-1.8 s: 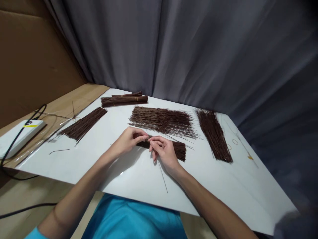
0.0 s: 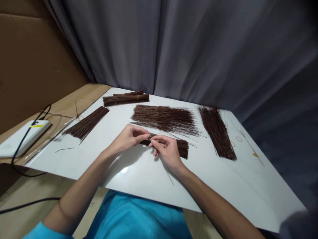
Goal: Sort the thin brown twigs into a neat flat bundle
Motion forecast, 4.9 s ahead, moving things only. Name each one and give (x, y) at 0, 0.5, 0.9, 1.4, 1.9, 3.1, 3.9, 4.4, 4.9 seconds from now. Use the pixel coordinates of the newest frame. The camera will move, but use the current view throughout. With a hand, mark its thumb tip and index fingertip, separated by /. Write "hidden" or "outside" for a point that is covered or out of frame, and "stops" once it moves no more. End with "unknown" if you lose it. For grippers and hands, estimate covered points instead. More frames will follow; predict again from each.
thin brown twig: (163, 164) (161, 165) (156, 166) (148, 143) (156, 156) (153, 144) (159, 140) (155, 142) (154, 141)
left hand: (152, 136)/(152, 138) (151, 136)/(152, 141) (150, 135)/(150, 140) (147, 137)/(147, 144) (157, 157)/(154, 166) (149, 139)/(153, 141) (155, 138)/(157, 140) (154, 138)/(152, 147) (153, 137)/(154, 137)
right hand: (152, 140)/(151, 140) (150, 140)/(150, 141) (148, 143)/(149, 141) (153, 145)/(149, 146) (159, 147)/(158, 153) (157, 145)/(156, 148) (166, 139)/(162, 143) (161, 143)/(157, 147) (160, 144)/(158, 147)

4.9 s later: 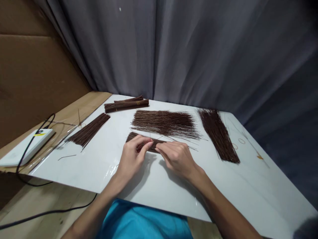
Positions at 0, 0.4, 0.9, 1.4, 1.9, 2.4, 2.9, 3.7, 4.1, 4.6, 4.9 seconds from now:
left hand: (153, 142)/(154, 142) (153, 146)/(156, 151) (149, 151)/(158, 148) (147, 151)/(156, 149) (143, 150)/(153, 149) (144, 147)/(153, 146) (143, 146)/(153, 145) (148, 144)/(158, 141) (156, 142)/(160, 142) (123, 128)/(122, 126) (104, 125)/(104, 124)
right hand: (159, 149)/(158, 152) (169, 144)/(166, 149) (169, 144)/(164, 147) (164, 146)/(166, 148) (164, 150)/(167, 151) (163, 153)/(167, 152) (163, 148)/(167, 149) (159, 145)/(156, 139) (161, 143)/(159, 140) (171, 129)/(171, 128) (168, 129)/(167, 130)

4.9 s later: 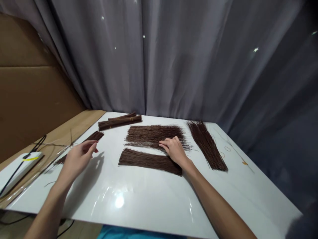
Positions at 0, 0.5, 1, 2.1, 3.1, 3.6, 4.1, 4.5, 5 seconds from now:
thin brown twig: hidden hidden hidden (88, 153) (83, 149) (114, 131) (150, 169) (142, 179) (139, 187)
left hand: (98, 143)/(98, 142) (92, 150)/(92, 149) (90, 150)/(86, 152) (93, 151)/(89, 152) (86, 145)/(85, 148) (111, 129)/(112, 129) (136, 139)/(139, 141) (132, 145)/(136, 145) (137, 151)/(142, 154)
right hand: (160, 143)/(159, 143) (154, 145)/(153, 140) (154, 156)/(156, 157) (155, 154)/(156, 159) (152, 157)/(154, 158) (154, 147)/(151, 148) (143, 158)/(143, 158) (138, 163)/(137, 161) (137, 163)/(137, 162)

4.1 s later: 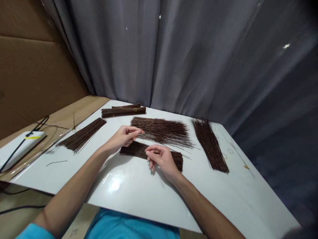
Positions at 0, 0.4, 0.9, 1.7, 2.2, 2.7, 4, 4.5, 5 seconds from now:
thin brown twig: (153, 163) (143, 172) (140, 179) (144, 181) (151, 178) (149, 178) (147, 180) stops
left hand: (141, 131)/(143, 133) (136, 136)/(140, 137) (141, 144)/(145, 147) (140, 147)/(143, 149) (141, 148)/(142, 150) stops
right hand: (147, 151)/(146, 151) (141, 156)/(140, 153) (140, 155)/(139, 154) (141, 155)/(140, 153) (142, 153)/(141, 151) stops

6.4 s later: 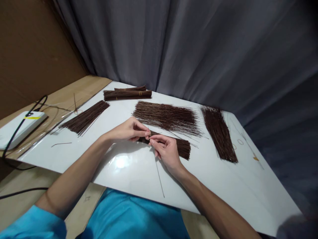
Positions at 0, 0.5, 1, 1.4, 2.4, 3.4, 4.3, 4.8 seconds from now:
thin brown twig: (157, 166) (159, 165) (164, 148) (161, 142) (174, 152) (163, 140) (157, 136) (158, 136)
left hand: (151, 135)/(150, 139) (150, 134)/(149, 138) (149, 147)/(147, 153) (151, 141)/(151, 145) (157, 143)/(158, 148) (158, 136)/(157, 140) (154, 134)/(158, 123) (152, 133)/(158, 132)
right hand: (151, 139)/(150, 138) (150, 141)/(150, 142) (156, 138)/(155, 142) (158, 138)/(155, 144) (167, 149)/(163, 151) (164, 138)/(161, 143) (162, 137)/(160, 141) (163, 136)/(165, 139)

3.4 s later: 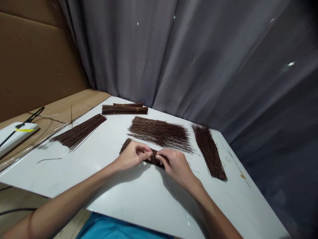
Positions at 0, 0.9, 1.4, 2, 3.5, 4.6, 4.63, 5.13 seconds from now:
thin brown twig: (159, 157) (153, 153) (154, 153) (154, 155) (152, 154) stops
left hand: (154, 153)/(153, 157) (150, 150)/(154, 140) (148, 150)/(154, 148) (146, 155)/(154, 155) (148, 155)/(149, 155) (146, 153)/(150, 154) (146, 154)/(149, 154) (149, 154)/(149, 155)
right hand: (160, 156)/(157, 160) (158, 154)/(155, 158) (159, 153)/(160, 156) (160, 156)/(163, 158) (156, 156)/(155, 153) stops

